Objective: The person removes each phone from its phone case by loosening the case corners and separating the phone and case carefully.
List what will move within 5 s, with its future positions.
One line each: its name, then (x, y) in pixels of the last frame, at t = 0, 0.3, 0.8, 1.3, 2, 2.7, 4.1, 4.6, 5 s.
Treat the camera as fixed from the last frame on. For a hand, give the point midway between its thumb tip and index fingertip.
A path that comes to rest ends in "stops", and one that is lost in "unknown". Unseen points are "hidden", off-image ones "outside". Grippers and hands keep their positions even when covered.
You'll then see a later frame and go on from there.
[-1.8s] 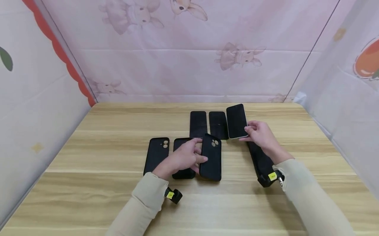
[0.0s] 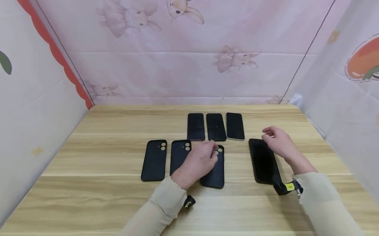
large black phone: (264, 161) (264, 161) (265, 160) (265, 162) (250, 158) (220, 156) (210, 164) (210, 163) (203, 163)
large black phone case: (264, 161) (264, 161) (265, 160) (265, 162) (250, 158) (220, 156) (210, 164) (210, 163) (203, 163)
left hand: (214, 151) (233, 149) (249, 152) (251, 156) (240, 147) (210, 142) (206, 145) (204, 144) (201, 144)
right hand: (258, 132) (264, 142) (266, 155) (263, 156) (250, 146) (224, 139) (221, 135) (224, 134) (219, 135)

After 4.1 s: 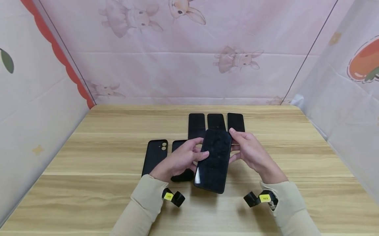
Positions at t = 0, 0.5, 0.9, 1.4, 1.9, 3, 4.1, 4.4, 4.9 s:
large black phone: (213, 161) (213, 160) (209, 161) (210, 163) (208, 157) (197, 139) (193, 136) stops
large black phone case: (213, 161) (213, 160) (209, 161) (210, 163) (208, 157) (197, 139) (193, 136) stops
left hand: (207, 145) (205, 144) (202, 144) (205, 148) (200, 141) (188, 128) (184, 127) stops
right hand: (222, 135) (225, 134) (220, 135) (221, 139) (217, 137) (204, 151) (201, 147) stops

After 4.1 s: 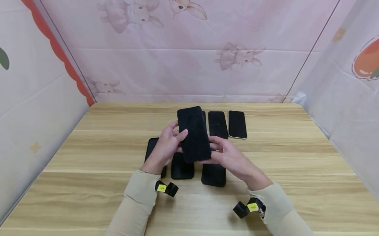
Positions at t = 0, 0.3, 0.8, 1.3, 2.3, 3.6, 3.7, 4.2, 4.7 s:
large black phone: (194, 134) (194, 134) (194, 134) (194, 134) (193, 132) (210, 135) (214, 136) (235, 135) (259, 127)
large black phone case: (194, 134) (194, 134) (194, 134) (194, 134) (194, 133) (199, 142) (202, 142) (222, 140) (238, 149)
left hand: (185, 125) (185, 125) (184, 125) (184, 125) (184, 127) (196, 130) (201, 131) (217, 130) (227, 139)
right hand: (202, 146) (201, 146) (204, 145) (201, 146) (204, 139) (217, 139) (222, 140) (243, 139) (266, 134)

